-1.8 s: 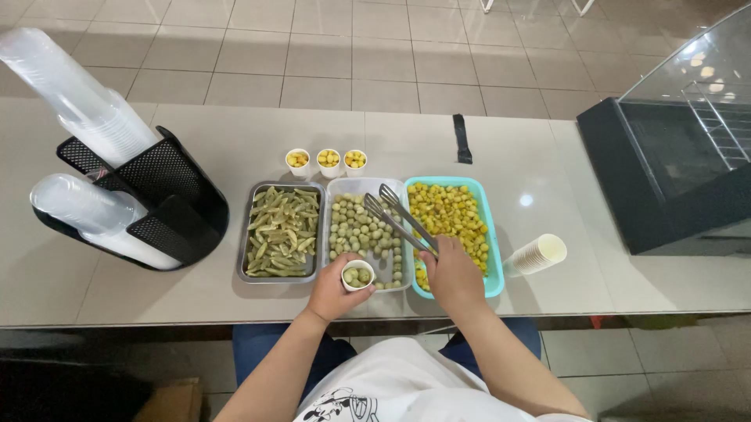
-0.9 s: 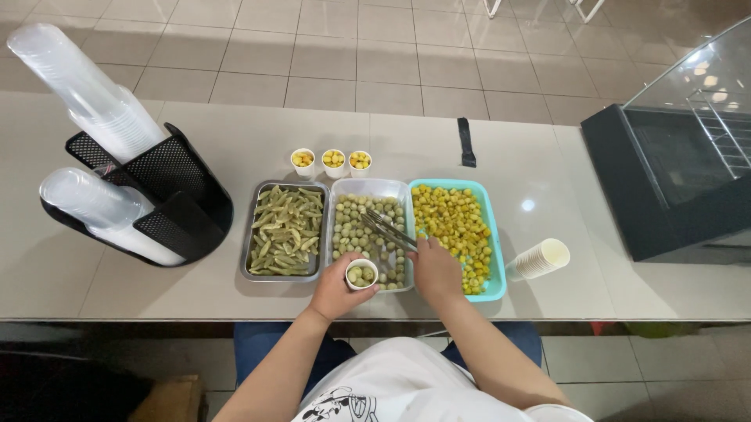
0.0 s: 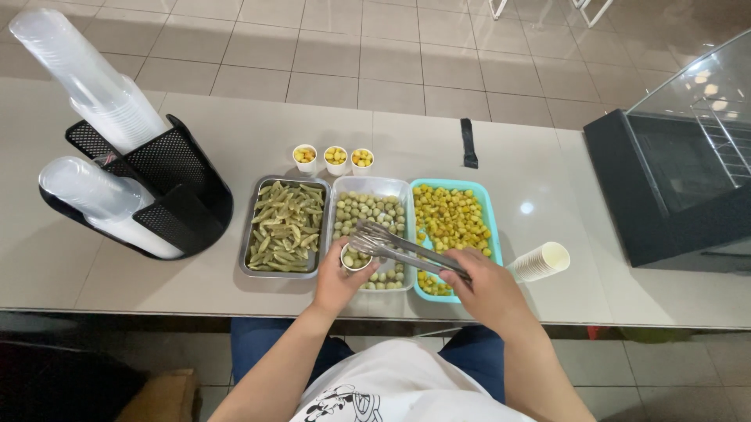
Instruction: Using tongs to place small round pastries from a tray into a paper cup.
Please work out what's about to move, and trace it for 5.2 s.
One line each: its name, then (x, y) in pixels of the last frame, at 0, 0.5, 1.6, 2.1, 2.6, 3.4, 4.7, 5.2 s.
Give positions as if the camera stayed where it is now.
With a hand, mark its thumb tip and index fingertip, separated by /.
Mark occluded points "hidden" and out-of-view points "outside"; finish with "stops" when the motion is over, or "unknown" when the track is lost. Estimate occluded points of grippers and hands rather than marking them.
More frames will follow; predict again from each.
metal tongs: (408, 252) (404, 257) (368, 235) (402, 226) (408, 223) (395, 269) (377, 230) (404, 224)
paper cup of round green pastries: (356, 258) (361, 271) stops
left hand: (377, 265)/(359, 239) (379, 279)/(360, 252) (379, 287)/(365, 261) stops
right hand: (443, 274)/(446, 257) (428, 267)/(441, 281) (378, 248)/(375, 262) (419, 252)/(424, 255) (429, 253)/(440, 249) (416, 264)/(429, 278) (388, 245)/(386, 260) (419, 254)/(430, 243)

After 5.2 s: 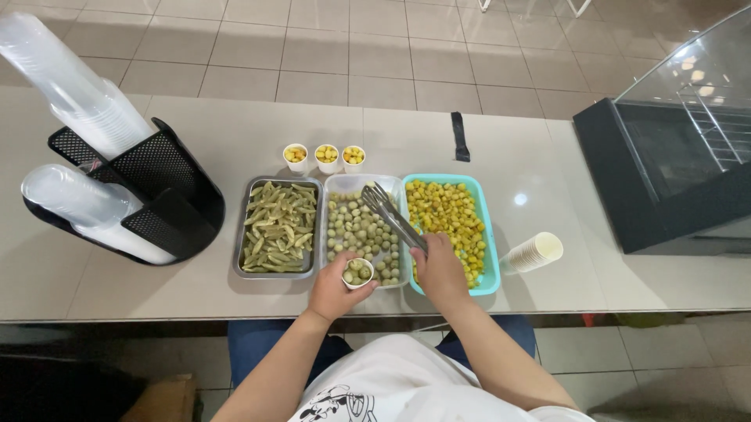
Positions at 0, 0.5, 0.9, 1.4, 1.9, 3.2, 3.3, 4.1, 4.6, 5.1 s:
metal tongs: (397, 220) (401, 235) (394, 259) (383, 224) (371, 226) (392, 246) (392, 246) (411, 246) (402, 251) (370, 256)
left hand: (376, 283)/(358, 258) (375, 282)/(357, 255) (376, 283)/(360, 258) (376, 284)/(360, 259) (376, 285)/(360, 259) (377, 282)/(358, 256) (377, 281)/(358, 255) (372, 267)/(350, 242) (373, 273)/(355, 248) (373, 279)/(357, 254)
right hand: (413, 250)/(424, 239) (424, 253)/(432, 262) (412, 264)/(425, 280) (394, 241)/(400, 255) (376, 246)/(380, 253) (417, 266)/(417, 253) (418, 266)/(417, 253) (451, 266)/(445, 248) (426, 258)/(437, 273) (388, 265)/(396, 277)

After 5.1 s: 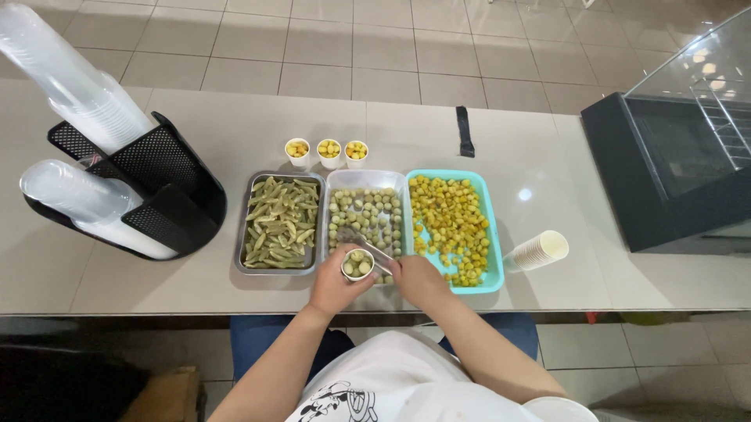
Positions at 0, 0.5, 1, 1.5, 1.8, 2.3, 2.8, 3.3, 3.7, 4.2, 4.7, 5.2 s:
metal tongs: (373, 252) (362, 233) (369, 228) (411, 215) (412, 220) (401, 253) (369, 224) (381, 220) (403, 210) (410, 213) (402, 235) (401, 235)
right hand: (390, 261)/(398, 274) (371, 243)/(367, 257) (380, 240)/(377, 253) (427, 241)/(434, 235) (430, 248)/(441, 243) (415, 259)/(426, 278) (379, 236)/(382, 255) (393, 239)/(391, 249) (420, 238)/(428, 232) (428, 240)/(439, 227) (419, 253)/(430, 245) (428, 249)/(435, 239)

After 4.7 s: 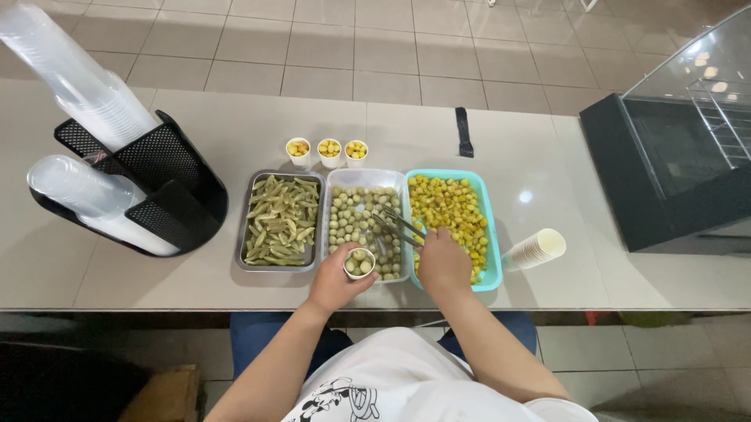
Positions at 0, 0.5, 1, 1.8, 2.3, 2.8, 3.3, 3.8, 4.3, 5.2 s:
metal tongs: (401, 229) (404, 227) (407, 251) (400, 240) (385, 247) (392, 255) (393, 257) (388, 253) stops
paper cup of round green pastries: (359, 264) (357, 259) (354, 257) (356, 259) (358, 260) (358, 261) (357, 260) (371, 263) (388, 266) (396, 225)
left hand: (376, 275)/(360, 248) (375, 271)/(357, 242) (375, 268)/(354, 238) (376, 270)/(358, 242) (377, 272)/(360, 245) (376, 271)/(360, 245) (375, 270)/(360, 245) (390, 281)/(378, 251) (397, 285)/(392, 246) (386, 245)/(383, 210)
right hand: (419, 251)/(430, 243) (427, 246)/(435, 237) (444, 267)/(442, 253) (420, 262)/(430, 243) (398, 272)/(410, 248) (401, 288)/(411, 252) (402, 291)/(411, 252) (380, 298)/(391, 241) (382, 289)/(389, 245) (388, 243)/(395, 207)

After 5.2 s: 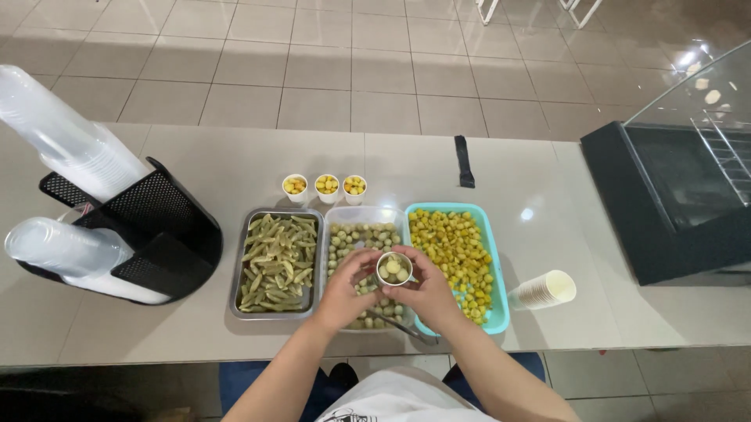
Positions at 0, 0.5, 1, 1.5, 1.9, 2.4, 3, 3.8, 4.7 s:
paper cup of round green pastries: (394, 268) (392, 218) (394, 203) (382, 179) (378, 181) stops
left hand: (384, 291)/(380, 254) (373, 242)/(367, 212) (370, 240)/(364, 213) (371, 240)/(366, 216) (371, 240)/(367, 216) (370, 239)/(367, 217) (371, 241)/(367, 219) (411, 273)/(408, 247) (521, 307)/(522, 278)
right hand: (387, 291)/(394, 251) (383, 233)/(391, 201) (384, 215)/(393, 186) (372, 189)/(376, 163) (372, 192)/(372, 168) (372, 194)/(368, 168) (374, 195)/(383, 157) (433, 272)/(452, 237) (543, 313)/(579, 297)

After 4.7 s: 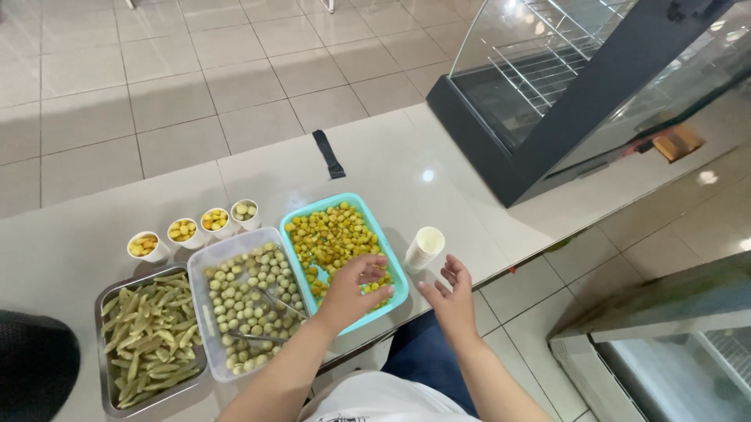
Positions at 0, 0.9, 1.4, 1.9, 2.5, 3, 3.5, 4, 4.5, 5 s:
stack of white paper cups: (425, 249) (403, 265) (317, 322) (310, 337) (317, 338) (323, 336) (326, 342) (359, 310) (429, 255) (430, 253)
empty white paper cup: hidden (399, 261) (301, 324) (287, 339) (290, 341) (303, 339) (303, 349) (265, 344) (355, 308) (388, 288)
left hand: (392, 291)/(385, 263) (339, 324)/(335, 297) (292, 366)/(290, 354) (285, 378)/(278, 366) (291, 375)/(281, 371) (310, 374)/(291, 358) (321, 380)/(271, 306) (290, 364)/(233, 310) (370, 330)/(354, 285) (399, 303)/(386, 268)
right hand: (421, 284)/(448, 256) (388, 277)/(405, 244) (316, 345)/(311, 293) (303, 363)/(300, 304) (314, 363)/(310, 312) (315, 361)/(314, 311) (322, 367)/(312, 319) (347, 336)/(356, 290) (410, 270)/(434, 242) (413, 265)/(432, 241)

